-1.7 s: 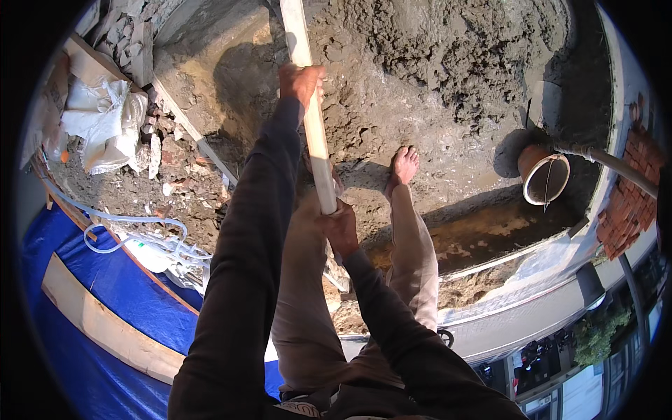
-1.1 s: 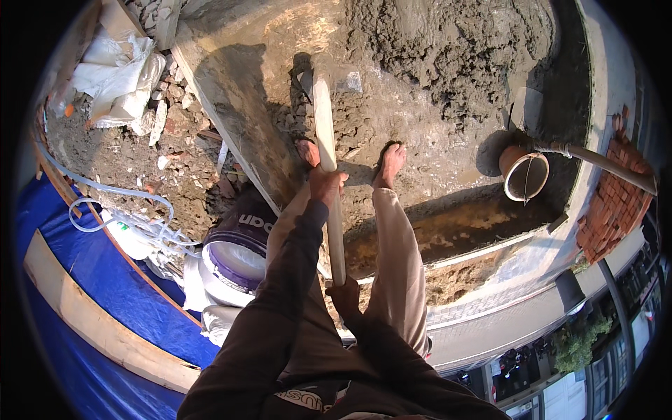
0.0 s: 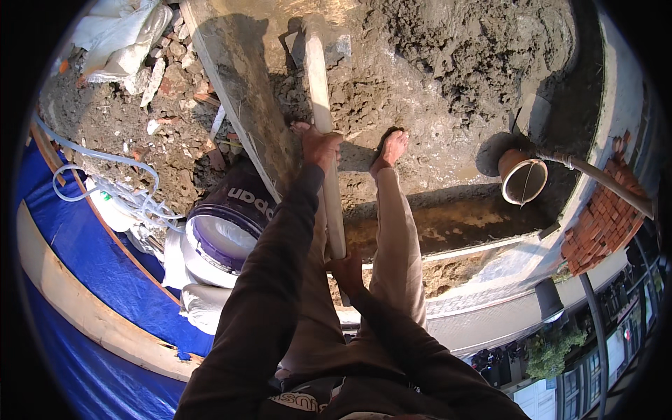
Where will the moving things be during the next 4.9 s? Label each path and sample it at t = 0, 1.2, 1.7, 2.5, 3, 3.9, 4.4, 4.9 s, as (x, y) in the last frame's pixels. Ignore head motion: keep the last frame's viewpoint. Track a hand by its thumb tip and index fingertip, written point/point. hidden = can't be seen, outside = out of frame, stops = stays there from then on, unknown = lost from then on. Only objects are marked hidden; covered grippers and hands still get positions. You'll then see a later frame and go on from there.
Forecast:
hoe with pale wooden handle: (321, 115) (322, 119) (288, 96) (299, 102) (322, 142) (321, 115) (309, 158) (284, 95)
left hand: (341, 134)/(333, 133) (349, 141)/(335, 136) (309, 104)/(304, 106) (322, 126)/(311, 115) (339, 159)/(333, 152) (334, 138)/(326, 131) (330, 180)/(323, 176) (306, 109)/(301, 108)
right hand: (328, 265)/(335, 258) (349, 273)/(351, 257) (317, 233)/(320, 228) (322, 265)/(325, 256) (328, 280)/(334, 269) (328, 256)/(332, 254) (330, 289)/(335, 284) (312, 224)/(316, 222)

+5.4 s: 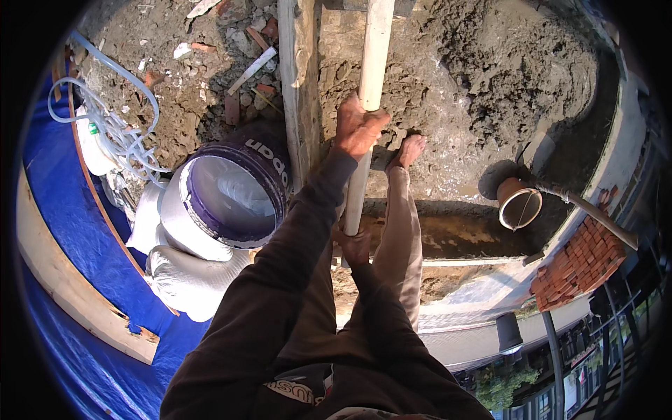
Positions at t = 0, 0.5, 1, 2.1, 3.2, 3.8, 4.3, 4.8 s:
hoe with pale wooden handle: (371, 89) (363, 107) (348, 90) (379, 81) (351, 127) (353, 126) (396, 71) (363, 94)
left hand: (386, 112)/(377, 102) (379, 126)/(372, 118) (365, 107)/(360, 106) (394, 105)/(385, 97) (359, 155)/(350, 147) (369, 149)/(362, 145) (407, 92)/(397, 77) (379, 119)/(370, 110)
right hand: (334, 232)/(340, 230) (333, 240)/(338, 228) (336, 215)/(341, 213) (343, 220)/(349, 216) (335, 261)/(339, 264) (338, 257)/(343, 259) (351, 208)/(357, 208) (345, 226)/(349, 225)

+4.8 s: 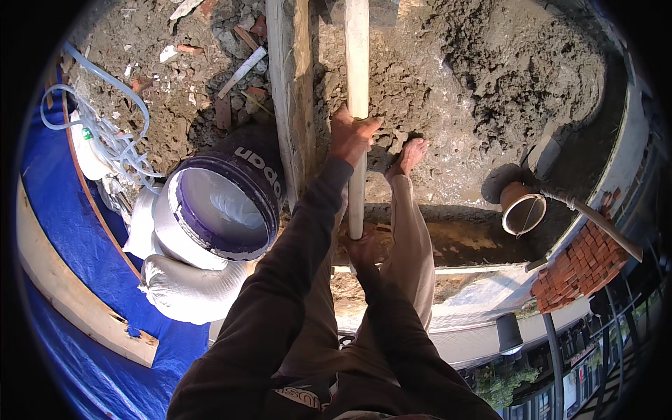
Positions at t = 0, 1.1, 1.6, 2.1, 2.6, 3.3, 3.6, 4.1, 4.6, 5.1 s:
hoe with pale wooden handle: (358, 97) (353, 88) (359, 57) (380, 68) (349, 101) (349, 101) (365, 85) (344, 113) (350, 109) (357, 112)
left hand: (376, 124)/(366, 114) (367, 107)/(359, 107) (376, 79)/(369, 77) (395, 92)/(386, 85) (368, 120)/(360, 120) (366, 126)/(358, 126) (383, 108)/(374, 101) (362, 132)/(354, 124) (363, 125)/(358, 129) (378, 139)/(369, 138)
right hand: (340, 238)/(345, 237) (328, 230)/(334, 228) (339, 209)/(345, 207) (338, 215)/(343, 219) (329, 249)/(335, 243) (330, 257)/(337, 253) (332, 243)/(338, 238) (324, 254)/(330, 254) (334, 256)/(341, 253) (347, 273)/(354, 270)

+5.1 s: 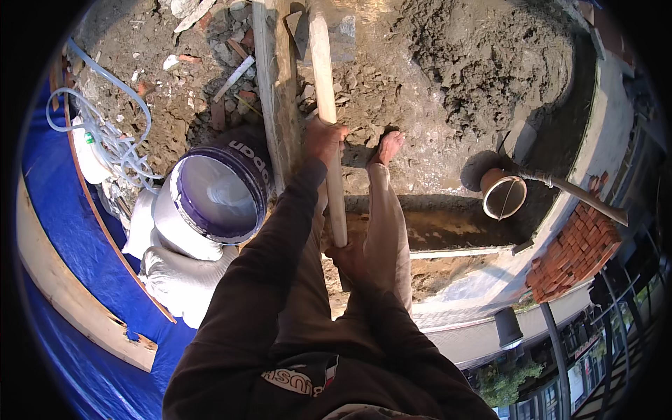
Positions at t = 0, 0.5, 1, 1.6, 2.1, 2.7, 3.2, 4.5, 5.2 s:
hoe with pale wooden handle: (327, 105) (348, 123) (358, 88) (357, 123) (393, 132) (359, 106) (387, 57) (399, 14) (390, 17)
left hand: (346, 126)/(338, 126) (365, 147)/(358, 146) (375, 109)/(365, 108) (370, 152)/(361, 150) (388, 158)/(382, 150) (379, 131)/(368, 129) (329, 194)/(327, 184) (353, 266)/(350, 264) (365, 242)/(363, 238)
right hand: (327, 249)/(333, 246) (338, 263)/(346, 253) (346, 229)/(352, 219) (331, 265)/(339, 255) (335, 255)/(340, 251) (352, 251)/(358, 236) (449, 164)/(454, 145) (458, 73)/(463, 67) (470, 78)/(468, 69)

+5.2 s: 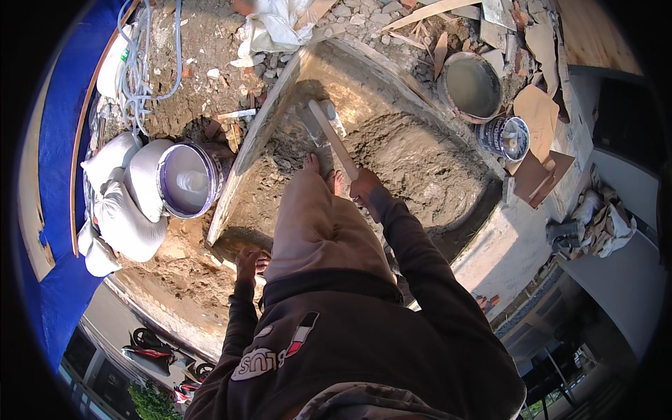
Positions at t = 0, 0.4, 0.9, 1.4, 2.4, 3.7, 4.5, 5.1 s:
hoe with pale wooden handle: (334, 141) (336, 136) (313, 157) (294, 207) (304, 157) (296, 204) (314, 142) (329, 96)
left hand: (258, 251)/(258, 249) (255, 240)/(255, 239) (284, 177)/(298, 183) (266, 216)/(271, 218) (300, 151)/(304, 152) (288, 189)/(289, 189) (314, 114)/(319, 114) (338, 72)/(343, 73)
right hand: (356, 191)/(360, 185) (355, 178)/(360, 176) (388, 196)/(381, 177) (357, 167)/(348, 162) (369, 97)/(351, 90) (334, 138)/(320, 137) (355, 89)/(343, 88) (386, 57)/(379, 55)

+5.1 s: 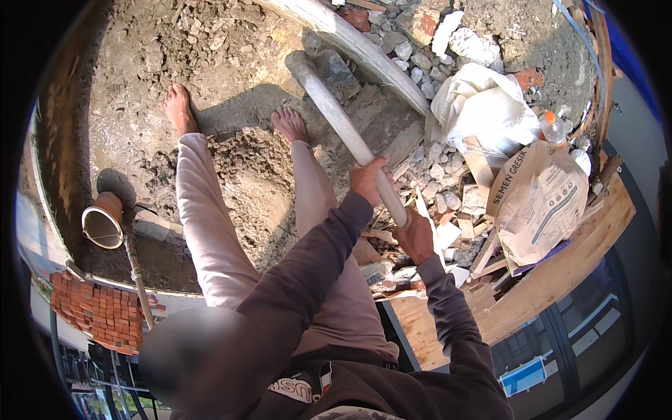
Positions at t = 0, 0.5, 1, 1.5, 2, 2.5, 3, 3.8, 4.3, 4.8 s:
hoe with pale wooden handle: (343, 126) (308, 107) (303, 125) (317, 96) (260, 101) (282, 126) (356, 134) (358, 137) (257, 116) (357, 141)
left hand: (385, 156)/(380, 159) (373, 129)/(366, 134) (343, 130)/(337, 134) (359, 104)/(354, 107) (322, 97)/(316, 104) (336, 132)/(329, 132) (396, 154)/(391, 155) (400, 169)/(396, 170) (318, 116)/(310, 121) (396, 172)/(393, 176)
right hand: (400, 225)/(402, 214) (394, 188)/(394, 176) (386, 217)/(388, 202) (400, 176)/(400, 163) (379, 164)/(377, 150) (388, 192)/(388, 182) (413, 209)/(413, 198) (407, 219)/(409, 208) (345, 172)/(348, 154) (400, 228)/(403, 220)

